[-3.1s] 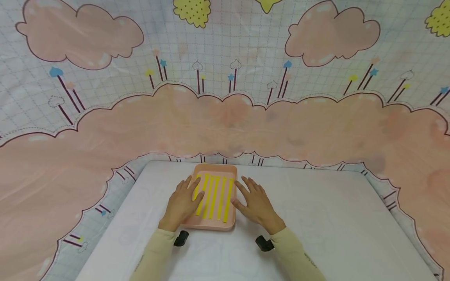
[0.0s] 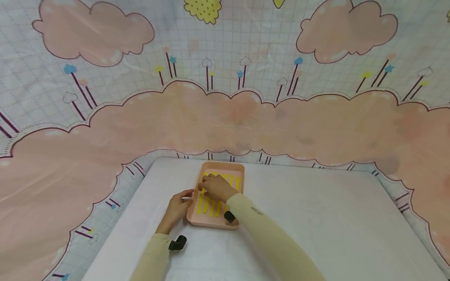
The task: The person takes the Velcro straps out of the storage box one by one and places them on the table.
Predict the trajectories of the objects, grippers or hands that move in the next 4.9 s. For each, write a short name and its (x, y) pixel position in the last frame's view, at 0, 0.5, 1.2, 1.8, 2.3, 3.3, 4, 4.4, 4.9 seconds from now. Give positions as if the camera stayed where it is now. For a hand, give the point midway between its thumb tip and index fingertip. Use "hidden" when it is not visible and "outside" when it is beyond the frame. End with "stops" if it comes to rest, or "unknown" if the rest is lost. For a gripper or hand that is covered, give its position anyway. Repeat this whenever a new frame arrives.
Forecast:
yellow Velcro strap: (202, 194) (205, 192) (202, 193) (198, 192) (199, 185) (226, 189) (234, 187) (245, 189) (254, 194)
right hand: (198, 193) (197, 193) (195, 195) (195, 193) (198, 189) (216, 184) (233, 177) (244, 179) (251, 183)

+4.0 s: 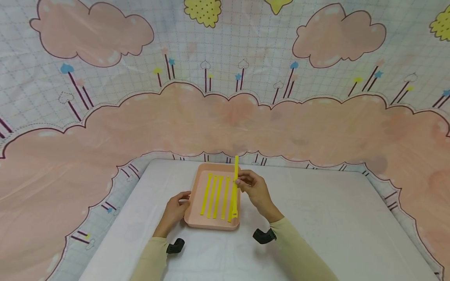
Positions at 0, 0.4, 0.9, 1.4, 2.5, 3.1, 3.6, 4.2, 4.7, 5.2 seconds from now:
yellow Velcro strap: (236, 187) (246, 189) (254, 194) (255, 196) (256, 196) (261, 206) stops
right hand: (231, 178) (241, 180) (248, 183) (248, 188) (247, 190) (248, 190) (248, 187) (242, 185) (233, 187) (226, 187)

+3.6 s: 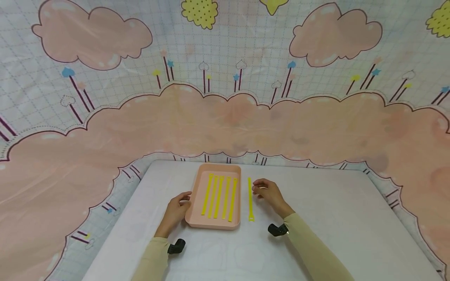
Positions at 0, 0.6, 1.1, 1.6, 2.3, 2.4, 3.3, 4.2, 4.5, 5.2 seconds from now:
right hand: (248, 186) (242, 185) (233, 187) (226, 187) (210, 183) (208, 183) (197, 188) (199, 191) stops

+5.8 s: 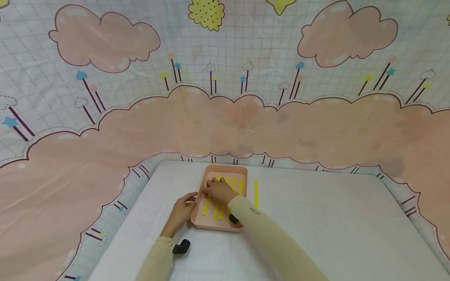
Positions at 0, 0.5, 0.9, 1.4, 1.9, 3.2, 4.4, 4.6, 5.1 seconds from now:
yellow Velcro strap: (210, 197) (209, 197) (208, 196) (210, 194) (212, 185) (222, 181) (237, 185) (241, 186) (256, 187)
right hand: (203, 193) (202, 194) (202, 191) (203, 187) (206, 187) (217, 183) (235, 177) (239, 178) (253, 180)

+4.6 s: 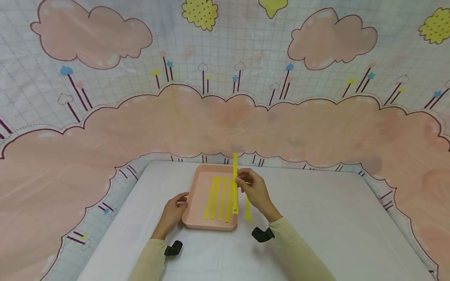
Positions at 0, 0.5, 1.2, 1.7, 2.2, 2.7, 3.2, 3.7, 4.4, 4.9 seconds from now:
yellow Velcro strap: (236, 183) (239, 178) (250, 187) (253, 193) (253, 194) (253, 192) (254, 194) (258, 196) stops
right hand: (231, 177) (245, 178) (254, 185) (255, 189) (254, 192) (254, 194) (255, 194) (255, 194) (251, 188) (243, 185)

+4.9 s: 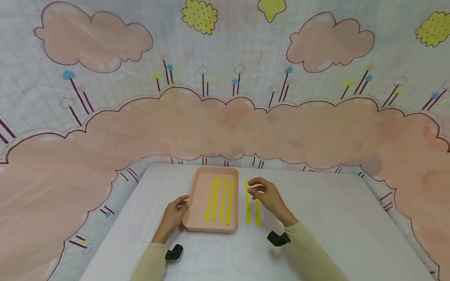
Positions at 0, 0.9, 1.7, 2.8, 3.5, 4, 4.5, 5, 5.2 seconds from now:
right hand: (243, 187) (231, 185) (212, 186) (202, 195) (203, 199) stops

